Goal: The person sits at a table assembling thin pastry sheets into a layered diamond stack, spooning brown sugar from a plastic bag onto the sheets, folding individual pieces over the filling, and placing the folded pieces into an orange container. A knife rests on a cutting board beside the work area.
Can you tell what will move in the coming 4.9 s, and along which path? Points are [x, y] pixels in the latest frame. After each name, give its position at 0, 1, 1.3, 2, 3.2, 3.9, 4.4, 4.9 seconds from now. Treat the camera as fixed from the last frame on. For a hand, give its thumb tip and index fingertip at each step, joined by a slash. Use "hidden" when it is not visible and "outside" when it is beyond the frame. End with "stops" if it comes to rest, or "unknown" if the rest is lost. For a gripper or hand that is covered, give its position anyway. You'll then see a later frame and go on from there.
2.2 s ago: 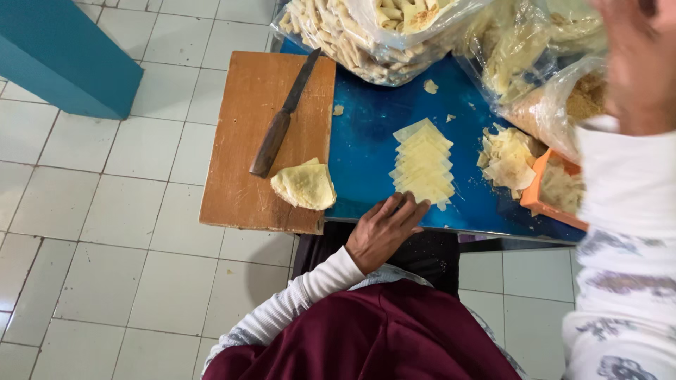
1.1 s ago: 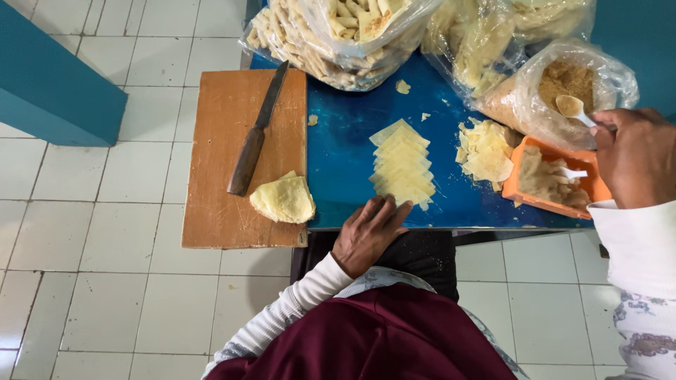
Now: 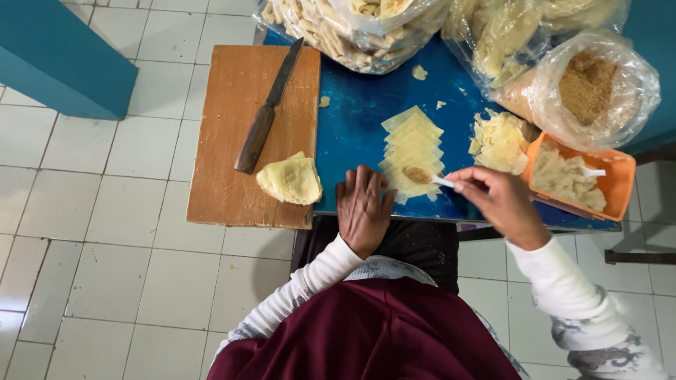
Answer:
white plastic spoon with sugar-coated bowl: [428, 177] [592, 104] [592, 98] stops
left hand: [395, 191]/[383, 186] [391, 190]/[390, 184] [391, 193]/[394, 170] [395, 190]/[401, 170] [413, 211]/[407, 184] [405, 178]/[405, 178] [410, 177]/[404, 179] [410, 172]/[405, 173]
right hand: [455, 183]/[448, 177] [621, 146]/[610, 133] [481, 163]/[480, 160] [433, 192]/[443, 177] [431, 193]/[427, 184] [420, 194]/[417, 178] [418, 188]/[421, 180] [419, 184]/[423, 176]

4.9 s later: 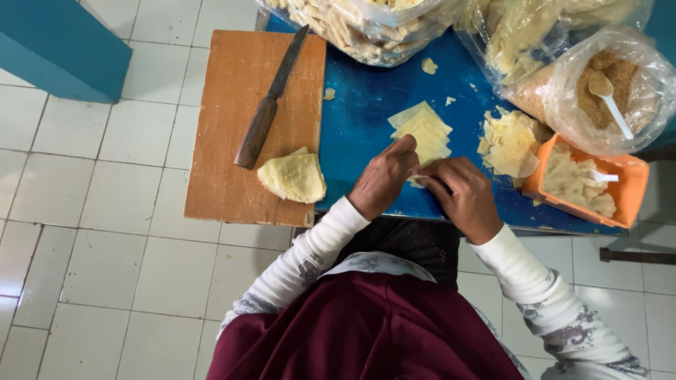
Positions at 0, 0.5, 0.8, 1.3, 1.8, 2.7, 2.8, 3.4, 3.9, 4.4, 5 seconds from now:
white plastic spoon with sugar-coated bowl: [608, 98] [608, 98] [608, 98] [608, 98] [621, 85] [640, 64] [619, 64] [585, 111] [613, 103] [493, 136] [434, 168]
thin yellow pastry sheet: [418, 175] [420, 172] [415, 161] [418, 148] hidden hidden hidden hidden hidden hidden hidden
left hand: [413, 167]/[408, 168] [414, 171]/[412, 166] [411, 193]/[413, 174] [424, 208]/[423, 172] [425, 209]/[434, 176] [420, 213]/[427, 180] [419, 213]/[426, 179] [416, 213]/[423, 180] [551, 169]/[575, 116] [440, 185]/[437, 168] [398, 173]/[392, 171]
right hand: [422, 181]/[427, 173] [436, 183]/[427, 168] [440, 171]/[424, 147] [424, 152]/[419, 117] outside [660, 85]/[653, 83] [640, 73]/[638, 73] [613, 139]/[608, 131] [638, 134]/[636, 127] [527, 161]/[519, 150] [468, 181]/[463, 173]

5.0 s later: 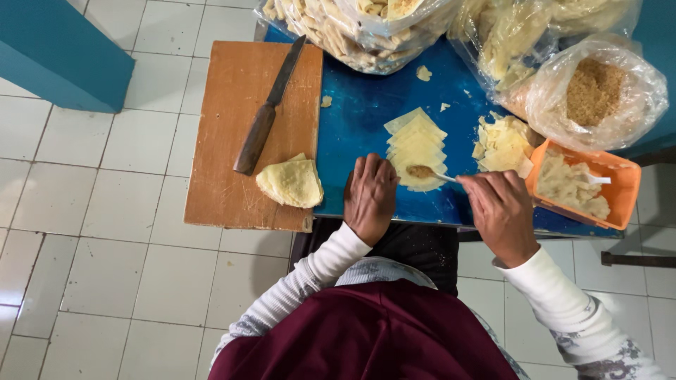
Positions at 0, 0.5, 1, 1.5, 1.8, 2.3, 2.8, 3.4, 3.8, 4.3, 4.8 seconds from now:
white plastic spoon with sugar-coated bowl: [431, 173] [490, 155] [590, 93] stops
thin yellow pastry sheet: [418, 173] [418, 173] [418, 173] [418, 178] [417, 179] [420, 168] [418, 169] [417, 169] [413, 159] [414, 144] hidden
left hand: [396, 178]/[390, 176] [397, 181]/[399, 175] [401, 179]/[398, 168] [405, 189]/[406, 174] [412, 193]/[410, 169] [408, 169]/[409, 165] [414, 171]/[409, 169] [410, 164]/[408, 164] [406, 197]/[411, 174] [421, 192]/[414, 180] [415, 172]/[415, 161]
right hand: [466, 186]/[460, 178] [526, 180]/[525, 177] [464, 171]/[466, 163] [440, 184]/[436, 172] [431, 186]/[429, 176] [427, 167]/[428, 159] [420, 177]/[424, 167] [422, 174]/[425, 165] [438, 173]/[424, 148] [423, 149]/[419, 110] outside

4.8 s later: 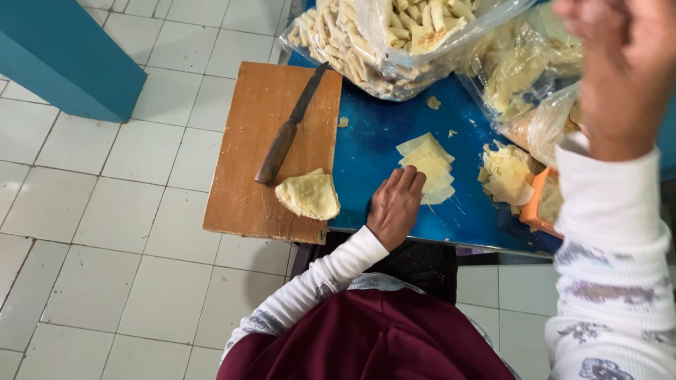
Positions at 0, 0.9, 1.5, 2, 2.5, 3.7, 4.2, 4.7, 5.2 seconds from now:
white plastic spoon with sugar-coated bowl: [579, 129] [573, 129] [576, 142] [565, 148] [437, 190] [587, 131] stops
left hand: [418, 194]/[419, 183] [401, 196]/[394, 191] [401, 194]/[397, 194] [405, 197]/[398, 175] [404, 195]/[395, 170] [415, 210]/[415, 180] [416, 212]/[417, 183] [413, 188]/[413, 186] [414, 194]/[415, 184]
right hand: [598, 29]/[580, 27] [575, 150]/[584, 155] [590, 156]/[588, 153] [587, 175]/[582, 167] [461, 199]/[459, 191] [441, 204]/[450, 191] [435, 203]/[431, 188] [432, 182]/[434, 179] [424, 190]/[426, 181]

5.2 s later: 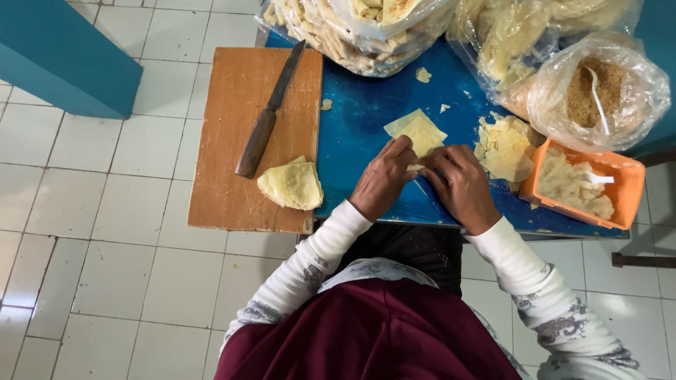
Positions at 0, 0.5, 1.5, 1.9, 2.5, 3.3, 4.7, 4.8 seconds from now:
white plastic spoon with sugar-coated bowl: [596, 95] [596, 95] [596, 95] [596, 95] [601, 92] [607, 89] [436, 156] [435, 158]
thin yellow pastry sheet: [417, 168] [417, 164] [415, 154] [419, 135] hidden hidden hidden hidden
left hand: [413, 174]/[413, 164] [415, 159]/[412, 158] [410, 163]/[408, 148] [407, 180]/[411, 158] [418, 175]/[414, 164] [397, 159]/[390, 151] [402, 156]/[398, 139] [402, 156]/[399, 138]
right hand: [423, 169]/[424, 159] [423, 162]/[426, 156] [437, 165]/[425, 144] [436, 143]/[423, 105] outside [625, 110]/[631, 118] [463, 163]/[465, 160] [465, 163]/[465, 160]

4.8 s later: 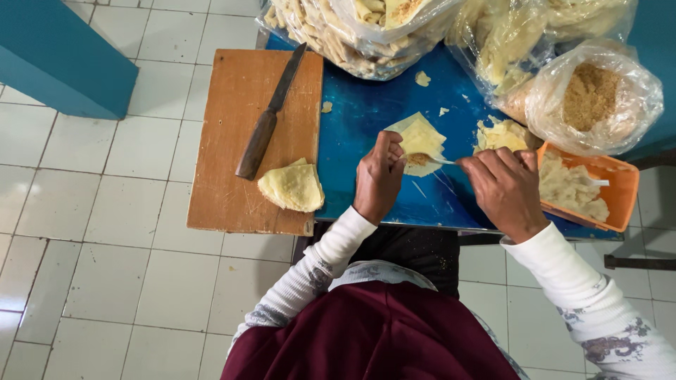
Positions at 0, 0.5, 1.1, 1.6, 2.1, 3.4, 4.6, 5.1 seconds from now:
white plastic spoon with sugar-coated bowl: [433, 160] [495, 134] [591, 113] [591, 113] [591, 113] [591, 113] [591, 113] [588, 109]
left hand: [400, 158]/[398, 141] [394, 161]/[396, 140] [396, 164]/[400, 133] [405, 156]/[407, 130] [414, 173]/[415, 156] [404, 146]/[407, 143] [420, 179]/[419, 158] [409, 161]/[402, 147]
right hand: [463, 166]/[462, 163] [526, 152]/[530, 156] [442, 164]/[448, 154] [437, 160]/[435, 151] [428, 158]/[430, 154] [429, 164]/[421, 148] outside [614, 117]/[617, 121]

